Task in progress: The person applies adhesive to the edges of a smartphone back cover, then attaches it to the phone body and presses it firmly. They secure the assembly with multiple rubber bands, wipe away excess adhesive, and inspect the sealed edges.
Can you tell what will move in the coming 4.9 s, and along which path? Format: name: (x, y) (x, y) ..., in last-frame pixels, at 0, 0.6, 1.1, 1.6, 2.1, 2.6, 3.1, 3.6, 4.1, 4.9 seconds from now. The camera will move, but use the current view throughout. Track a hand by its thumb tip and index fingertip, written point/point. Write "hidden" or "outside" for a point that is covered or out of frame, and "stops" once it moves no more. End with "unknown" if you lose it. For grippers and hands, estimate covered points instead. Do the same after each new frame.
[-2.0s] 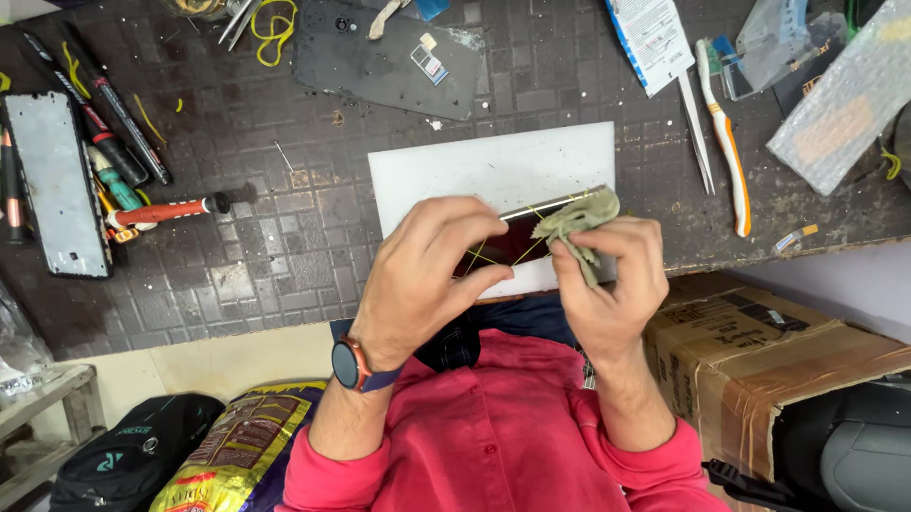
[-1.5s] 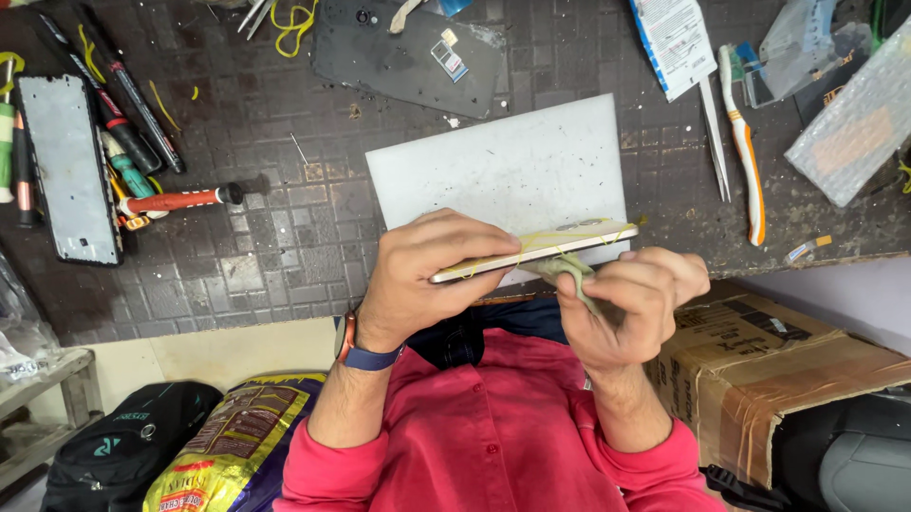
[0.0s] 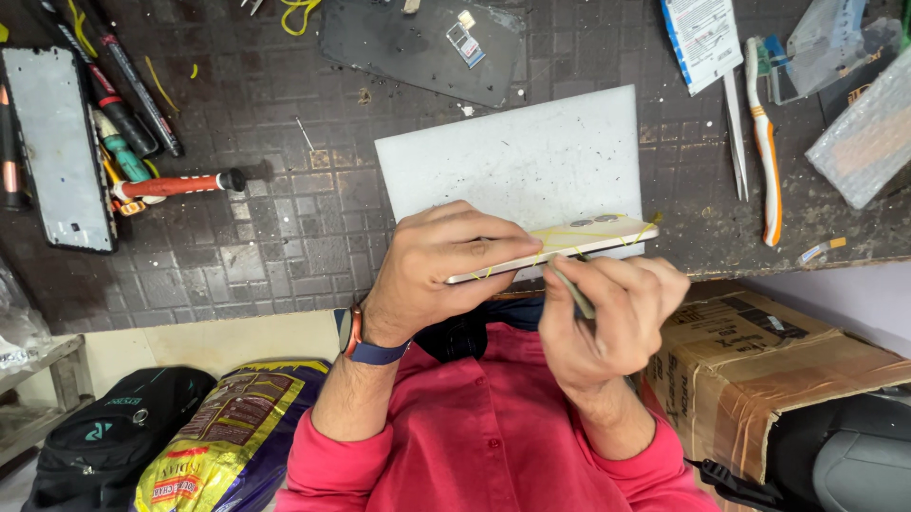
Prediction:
small green cloth: (574, 290) (580, 296) (603, 290) (651, 316) (565, 288) (566, 293) (669, 333) outside (582, 475) (555, 392)
right hand: (544, 260)/(560, 257) (558, 266)/(565, 260) (566, 255)/(583, 257) (627, 307)/(656, 290) (538, 259)/(554, 256) (546, 256)/(554, 255) (662, 334)/(681, 341) (610, 463)/(627, 477) (601, 472)/(617, 481) (550, 366)/(572, 373)

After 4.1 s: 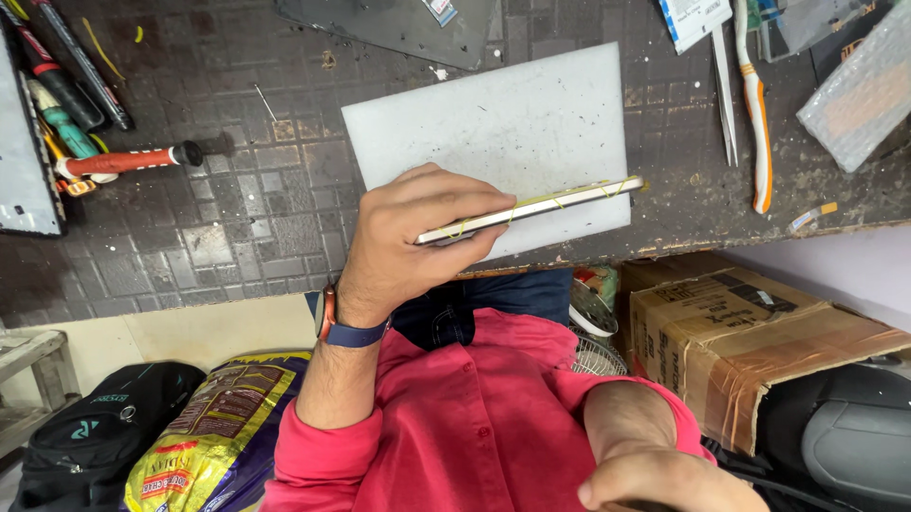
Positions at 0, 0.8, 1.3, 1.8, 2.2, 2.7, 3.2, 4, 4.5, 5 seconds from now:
smartphone wrapped in yellow rubber bands: (528, 210) (527, 210) (527, 209) (528, 209) (528, 204) (523, 204) (487, 211) (518, 238) (495, 274) (389, 371)
small green cloth: (565, 448) (531, 360) (466, 236) (466, 235) (476, 225) (599, 268) (571, 270) (629, 264) (630, 294) (583, 159)
white foam pad: (491, 154) (491, 154) (491, 154) (491, 154) (491, 154) (491, 154) (491, 154) (491, 154) (491, 154) (465, 121)
left hand: (494, 228)/(501, 200) (491, 228)/(499, 199) (481, 240)/(497, 195) (479, 241)/(499, 193) (480, 237)/(497, 191) (493, 226)/(492, 195) (438, 208)/(352, 78) (501, 277)/(490, 238) (466, 285)/(445, 232) (347, 314)/(392, 187)
right hand: (586, 445)/(603, 453) (525, 333)/(547, 338) (469, 246)/(476, 236) (470, 241)/(478, 231) (474, 233)/(485, 224) (578, 237)/(594, 233) (578, 255)/(581, 241) (663, 227)/(627, 214) (645, 253)/(619, 248) (531, 178)/(596, 94)

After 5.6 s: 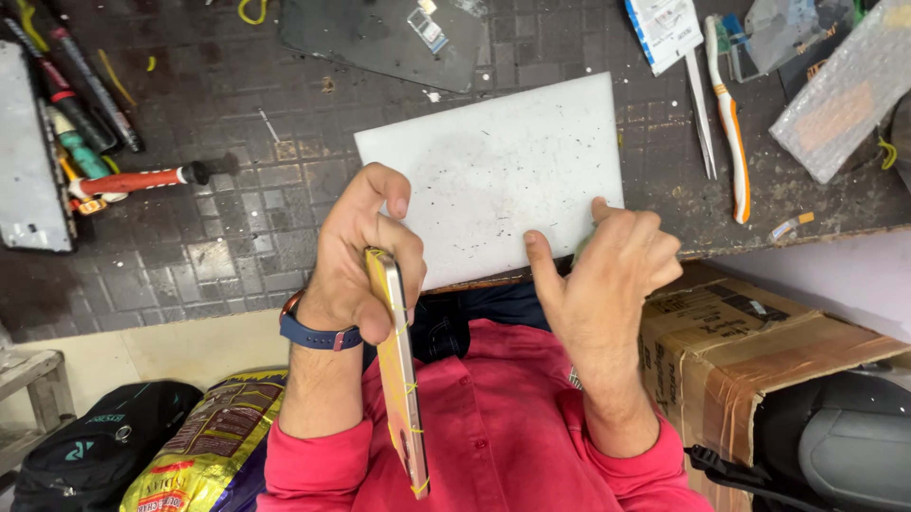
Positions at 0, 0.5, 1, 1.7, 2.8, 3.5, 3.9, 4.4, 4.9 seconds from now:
smartphone wrapped in yellow rubber bands: (397, 373) (400, 369) (416, 370) (382, 365) (381, 362) (390, 343) (410, 316) (519, 234) (576, 262)
small green cloth: (584, 247) hidden hidden (530, 111) (460, 104) (509, 112) (467, 322) (628, 199) (697, 270)
white foam pad: (494, 181) (505, 192) (505, 192) (488, 181) (488, 158) (488, 183) (495, 196) stops
left hand: (364, 332)/(392, 213) (371, 328)/(390, 216) (405, 340)/(412, 227) (331, 318)/(339, 213) (338, 322)/(333, 216) (362, 303)/(338, 216) (389, 256)/(362, 211) (444, 228)/(443, 196) (462, 226)/(443, 173)
right hand: (527, 242)/(598, 211) (639, 450)/(657, 423) outside/(570, 503) (447, 184)/(487, 90) (434, 138)/(404, 93) (451, 148)/(469, 95) (465, 386)/(448, 302) (555, 255)/(573, 231) (588, 295)/(628, 262)

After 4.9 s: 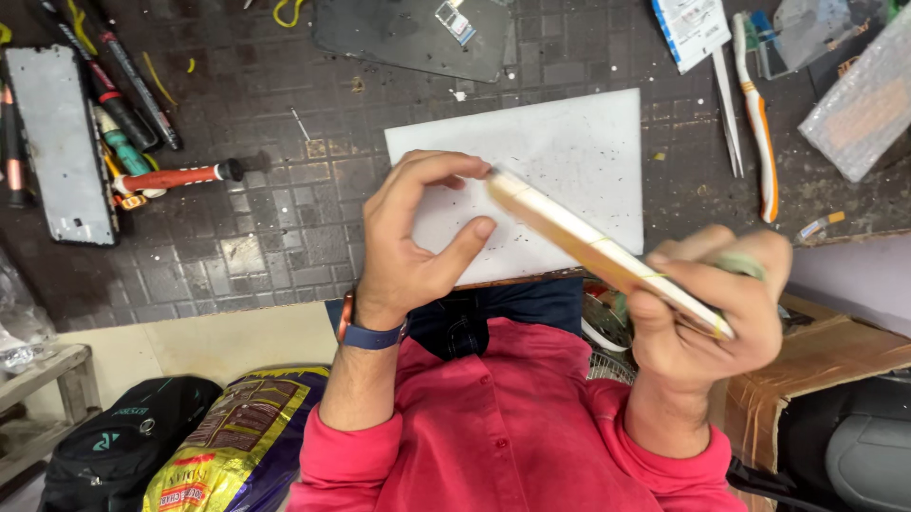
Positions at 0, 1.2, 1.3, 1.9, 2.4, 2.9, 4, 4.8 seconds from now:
smartphone wrapped in yellow rubber bands: (608, 256) (526, 204) (531, 206) (537, 187) (539, 181) (541, 178) (549, 213) (553, 226)
small green cloth: (737, 266) (611, 233) (632, 190) (641, 147) (661, 194) (610, 199) (621, 241) (586, 249)
left hand: (490, 218)/(473, 165) (519, 312)/(515, 187) (519, 313)/(518, 189) (518, 278)/(512, 189) (508, 219)/(510, 185) (514, 220)/(513, 185) (526, 245)/(521, 211) (521, 249)/(526, 215)
right hand: (620, 290)/(662, 257) (581, 222)/(621, 192) (596, 176)/(623, 138) (619, 156)/(611, 124) (645, 190)/(680, 163) (587, 197)/(623, 191) (597, 218)/(609, 210) (571, 217)/(580, 186)

